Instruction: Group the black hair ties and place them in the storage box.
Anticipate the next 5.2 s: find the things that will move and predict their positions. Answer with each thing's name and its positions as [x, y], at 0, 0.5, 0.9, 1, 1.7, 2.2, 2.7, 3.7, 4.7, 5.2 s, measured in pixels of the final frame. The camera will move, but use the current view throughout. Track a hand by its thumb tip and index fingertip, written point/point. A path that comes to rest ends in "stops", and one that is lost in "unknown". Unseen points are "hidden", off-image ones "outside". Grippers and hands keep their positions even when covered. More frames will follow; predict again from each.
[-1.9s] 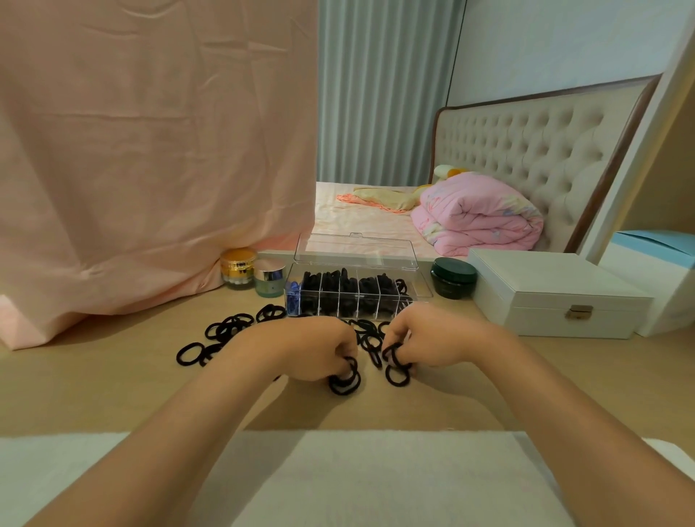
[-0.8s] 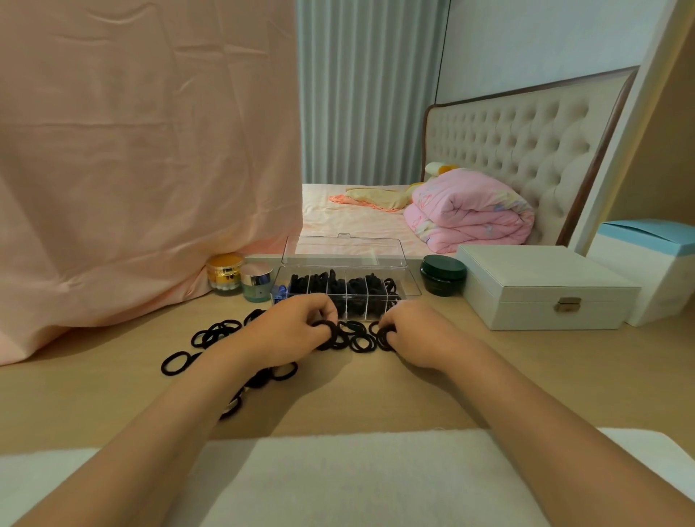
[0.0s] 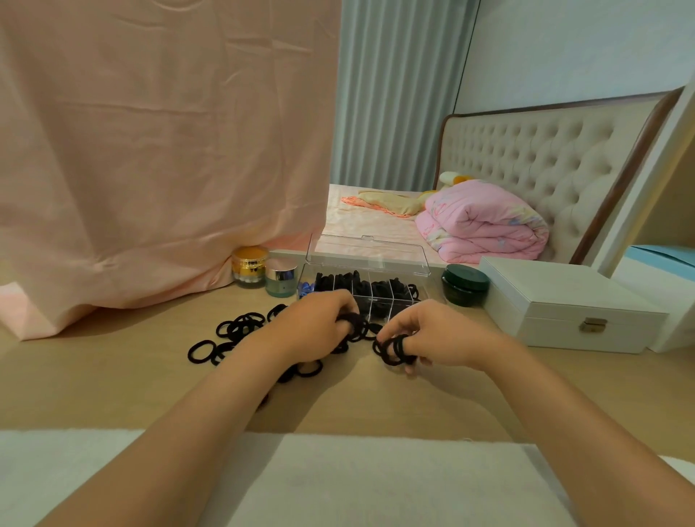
bunch of black hair ties: [396, 350] [391, 351] [372, 325] [372, 324] [367, 329] [375, 323] [371, 322] [424, 267] [413, 292] [405, 297]
left hand: [351, 320]/[360, 317] [356, 311]/[366, 309] [377, 324]/[380, 325] [377, 324]/[384, 325] [371, 320]/[384, 315] [365, 318]/[367, 315] [373, 311]/[380, 310] [429, 250]/[431, 250] [414, 292]/[415, 273] [413, 298]/[414, 270]
right hand: [402, 347]/[380, 346] [392, 348]/[389, 351] [373, 320]/[368, 328] [375, 319]/[372, 327] [377, 317]/[376, 309] [398, 322]/[391, 317] [387, 318]/[380, 318] [433, 255]/[427, 255] [429, 270]/[410, 258] [414, 300]/[410, 312]

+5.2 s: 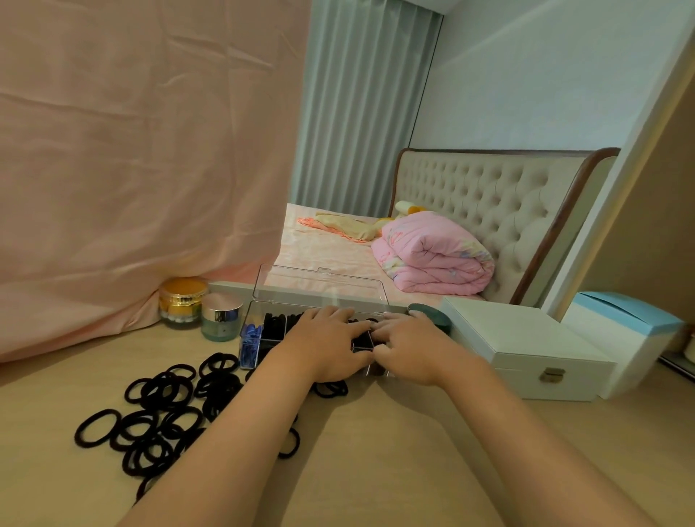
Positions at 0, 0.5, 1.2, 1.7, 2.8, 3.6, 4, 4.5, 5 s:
bunch of black hair ties: [365, 338] [337, 335] [352, 335] [352, 335] [352, 335] [352, 335] hidden hidden hidden
bunch of black hair ties: hidden hidden hidden [347, 400] [338, 380] [368, 400] [379, 369] [388, 397] [389, 392]
small bunch of black hair ties: hidden hidden hidden hidden [219, 387] [277, 376] [325, 375] [351, 419] [348, 398]
pile of loose black hair ties: [172, 413] [172, 413] [265, 436] [290, 452] stops
left hand: [376, 347]/[377, 313] [349, 332]/[353, 303] [285, 462]/[269, 382] [277, 367]/[291, 351] [215, 374]/[229, 360] [279, 371]/[303, 353] [331, 367]/[348, 362] [359, 412]/[369, 406] [350, 390]/[355, 385]
right hand: [378, 350]/[371, 361] [365, 338]/[338, 325] [295, 443]/[275, 407] [343, 378]/[323, 377] [349, 380]/[329, 370] [367, 400]/[349, 391] [387, 363]/[363, 361] [388, 391]/[383, 391] [387, 393]/[383, 393]

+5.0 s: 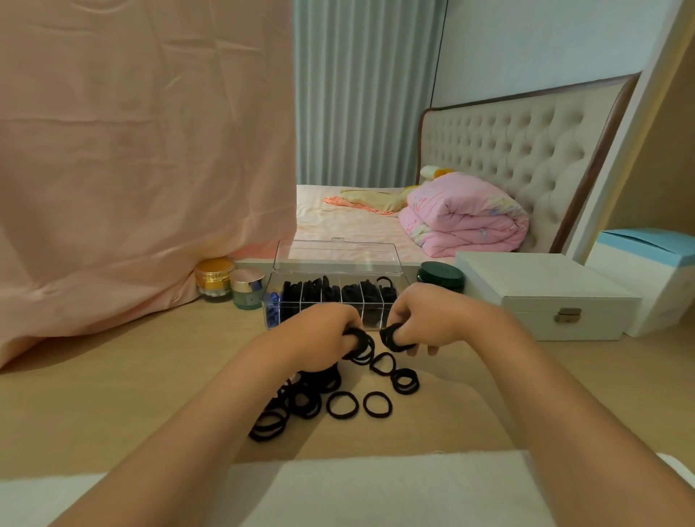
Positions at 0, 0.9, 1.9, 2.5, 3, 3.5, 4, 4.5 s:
bunch of black hair ties: [396, 338] [404, 376] [362, 324] [360, 299] [413, 253] [396, 291] [402, 298] [392, 300]
left hand: [359, 338]/[365, 334] [356, 327]/[363, 324] [367, 316]/[372, 315] [356, 296]/[365, 282] [392, 262]/[393, 257] [387, 289]/[391, 269] [404, 299]/[410, 274] [400, 301]/[400, 281]
right hand: [394, 339]/[391, 340] [405, 372]/[399, 362] [362, 317]/[354, 318] [363, 291]/[357, 287] [418, 249]/[421, 244] [404, 284]/[398, 284] [430, 294]/[396, 288] [404, 306]/[395, 318]

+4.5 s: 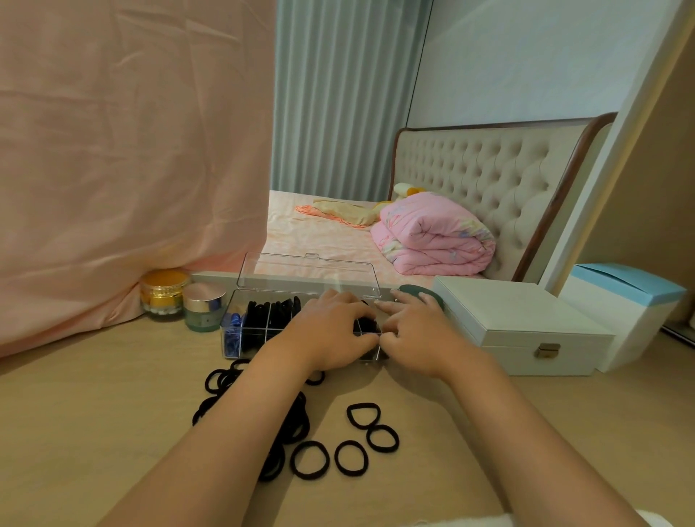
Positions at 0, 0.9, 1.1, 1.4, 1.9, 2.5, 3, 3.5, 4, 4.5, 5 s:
bunch of black hair ties: hidden [375, 427] [375, 427] [365, 422] [364, 400] [353, 450] [321, 384] [280, 381] [273, 379] [328, 316] [322, 291]
left hand: [379, 330]/[379, 307] [360, 369]/[363, 361] [330, 429]/[327, 421] [335, 459]/[332, 450] [263, 381]/[277, 383] [308, 416]/[310, 385] [277, 360]/[275, 360] [276, 375]/[286, 369] [265, 367]/[283, 360] [325, 293]/[324, 289] [301, 304]/[308, 283]
right hand: [383, 335]/[372, 348] [378, 398]/[353, 398] [385, 424]/[358, 406] [368, 419]/[360, 419] [361, 392]/[340, 401] [348, 446]/[341, 438] [326, 382]/[304, 369] [286, 374]/[272, 351] [273, 371]/[262, 357] [330, 309]/[330, 304] [318, 287]/[323, 291]

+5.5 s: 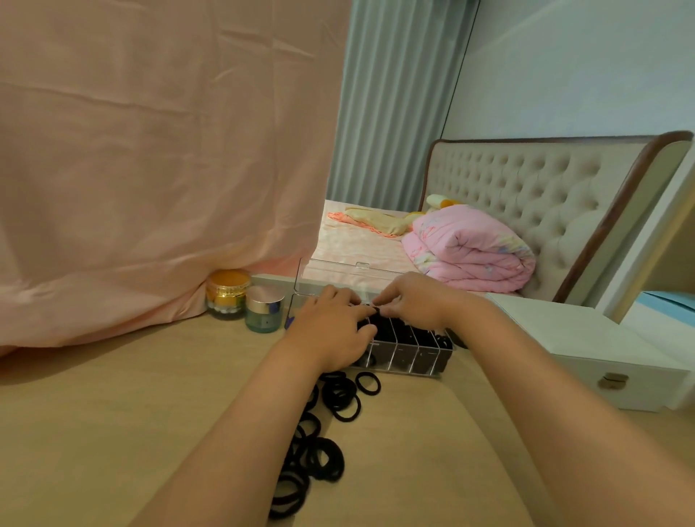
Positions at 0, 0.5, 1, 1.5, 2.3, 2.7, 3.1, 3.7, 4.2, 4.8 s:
bunch of black hair ties: [371, 318] [364, 325] [376, 323] [371, 333] [371, 333] [371, 333] [371, 333] hidden hidden hidden
bunch of black hair ties: hidden hidden hidden [369, 385] [373, 376] [348, 398] [358, 405] [372, 372] [359, 409] [402, 388]
small bunch of black hair ties: hidden hidden hidden hidden [294, 387] [296, 388] [311, 390] [323, 375] [302, 372] [314, 373]
left hand: [373, 318]/[376, 298] [370, 324]/[369, 296] [378, 324]/[375, 299] [364, 340]/[372, 334] [313, 383]/[310, 380] [305, 379]/[310, 384] [315, 383]/[327, 369] [327, 368]/[328, 369] [306, 361]/[321, 358] [318, 370]/[320, 366]
right hand: [381, 305]/[371, 304] [371, 324]/[384, 345] [396, 322]/[373, 314] [374, 371]/[366, 377] [368, 367]/[343, 369] [345, 390]/[329, 369] [357, 406]/[345, 388] [370, 372]/[359, 375] [356, 403]/[340, 393] [402, 380]/[373, 381]

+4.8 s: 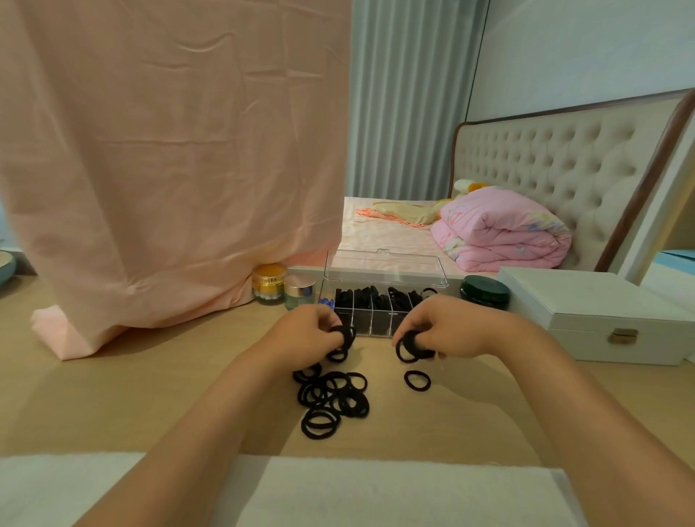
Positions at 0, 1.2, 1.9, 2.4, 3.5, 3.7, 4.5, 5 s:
bunch of black hair ties: [414, 346] [364, 375] [363, 340] [366, 341] [365, 348] [366, 342] [463, 267] [448, 294]
left hand: [343, 336]/[345, 332] [329, 338]/[336, 339] [352, 344]/[365, 341] [356, 351]/[371, 344] [368, 342]/[369, 339] [367, 333]/[370, 326] [435, 270]/[437, 261] [432, 296]/[440, 276]
right hand: [413, 339]/[389, 342] [365, 372]/[346, 370] [375, 341]/[356, 337] [375, 341]/[361, 326] [370, 342]/[354, 332] [371, 339]/[365, 332] [466, 261]/[469, 260] [445, 288]/[447, 291]

